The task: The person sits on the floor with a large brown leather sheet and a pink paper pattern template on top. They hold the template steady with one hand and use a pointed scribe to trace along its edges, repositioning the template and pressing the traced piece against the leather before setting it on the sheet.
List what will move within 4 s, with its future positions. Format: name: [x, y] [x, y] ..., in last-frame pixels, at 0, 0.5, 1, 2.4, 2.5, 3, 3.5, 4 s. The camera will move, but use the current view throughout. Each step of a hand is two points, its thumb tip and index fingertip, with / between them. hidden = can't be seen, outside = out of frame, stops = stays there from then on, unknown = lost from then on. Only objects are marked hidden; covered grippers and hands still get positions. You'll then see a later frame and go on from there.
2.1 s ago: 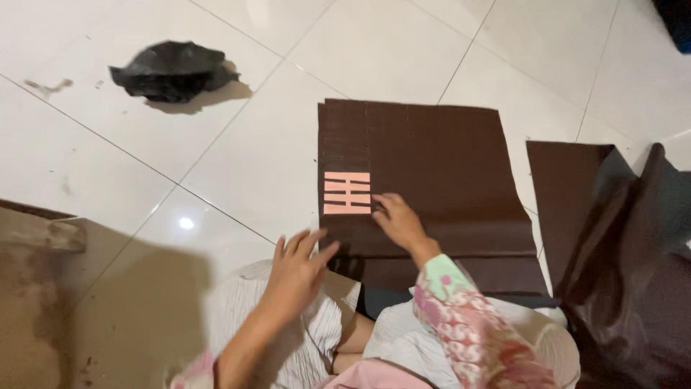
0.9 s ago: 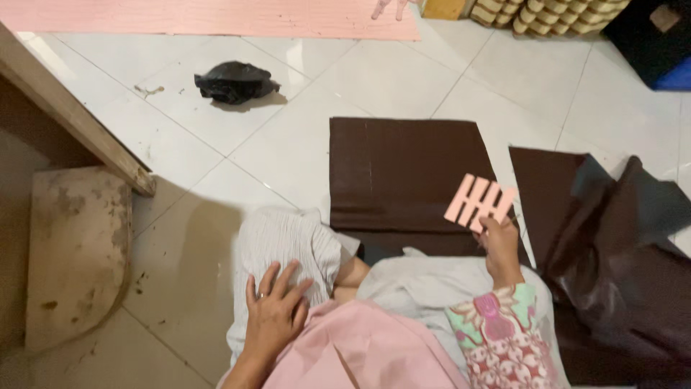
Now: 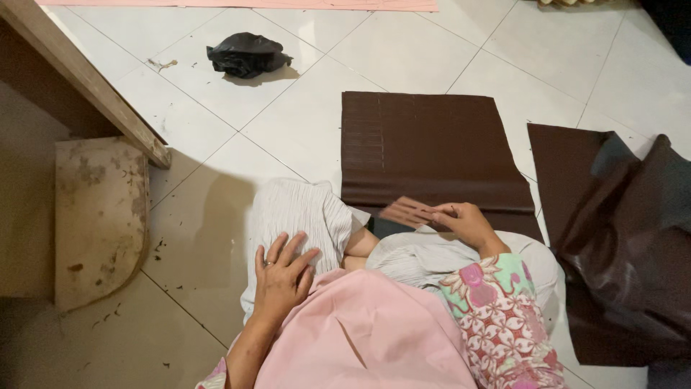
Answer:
pink slotted paper template: [408, 212] [448, 184] [410, 213] [411, 211] [396, 215] [376, 208] [347, 179] [356, 171]
left hand: [310, 270]/[315, 253] [307, 270]/[312, 253] [307, 271]/[312, 254] [309, 252]/[312, 238] [325, 234]/[326, 220] [372, 209]/[360, 204] [337, 170]/[333, 169] [338, 162]/[338, 164]
right hand: [438, 210]/[435, 206] [450, 200]/[452, 199] [434, 209]/[439, 207] [422, 209]/[431, 212] [412, 214]/[420, 217] [402, 212]/[403, 208] [405, 229]/[403, 224] [405, 232]/[403, 227]

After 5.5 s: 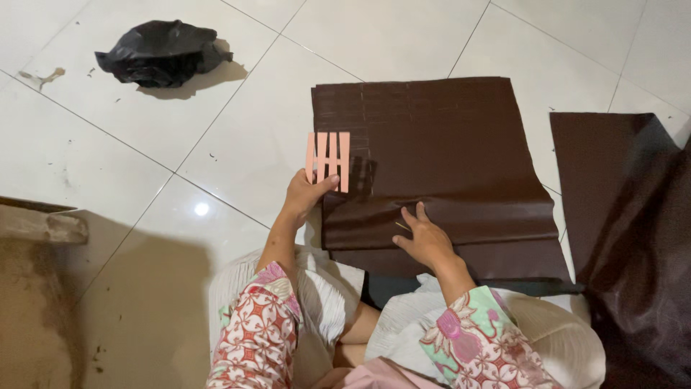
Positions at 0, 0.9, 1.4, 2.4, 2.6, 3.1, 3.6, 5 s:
pink slotted paper template: [328, 161] [319, 123] [297, 111] [310, 117] [299, 124] [290, 132] [292, 125] [291, 133]
brown leather sheet with traced marks: [432, 178] [433, 157] [432, 150] [431, 153] [429, 153] [428, 154] [420, 171] [420, 189]
thin pointed scribe: [403, 226] [402, 192] [404, 164] [409, 260] [409, 260] [407, 260] [411, 247] hidden
left hand: [339, 174]/[335, 171] [325, 156]/[311, 152] [320, 150]/[299, 148] [310, 137]/[305, 160] [293, 143]/[283, 165] [283, 163]/[263, 144] [301, 159]/[281, 139] [285, 171]/[276, 147]
right hand: [396, 242]/[404, 207] [393, 193]/[402, 167] [398, 173]/[402, 147] [417, 276]/[422, 253] [417, 276]/[423, 258] [418, 272]/[418, 263] [411, 268]/[412, 243] [386, 274]/[392, 269]

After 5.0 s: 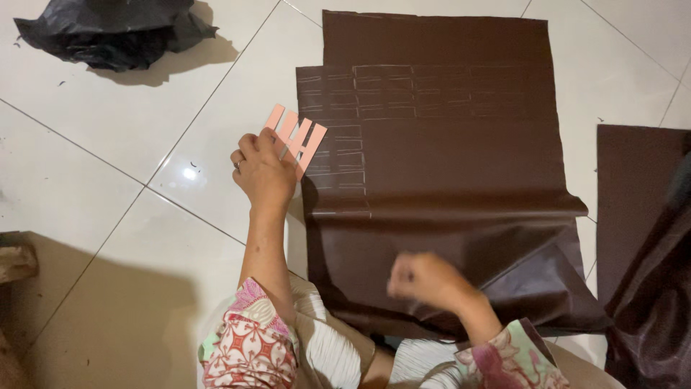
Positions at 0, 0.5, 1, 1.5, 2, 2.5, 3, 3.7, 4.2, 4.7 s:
pink slotted paper template: [294, 139] [303, 118] [389, 162] [389, 162] [389, 162] [396, 160] [400, 167] [398, 169] [398, 169] [398, 161]
thin pointed scribe: hidden [406, 260] [423, 237] [435, 232] [412, 231] [405, 223] [404, 225] [401, 227] [405, 226] outside
left hand: [281, 164]/[270, 136] [301, 138]/[292, 121] [304, 168]/[276, 145] [321, 150]/[313, 142] [331, 215]/[306, 143] [332, 216]/[303, 143] unknown
right hand: [391, 289]/[397, 283] [404, 275]/[396, 234] [412, 244]/[414, 218] [424, 241]/[440, 198] [420, 233]/[405, 195] [418, 232]/[399, 191] [417, 232]/[395, 191] [416, 234]/[393, 193] [415, 230]/[393, 190] outside/[678, 218]

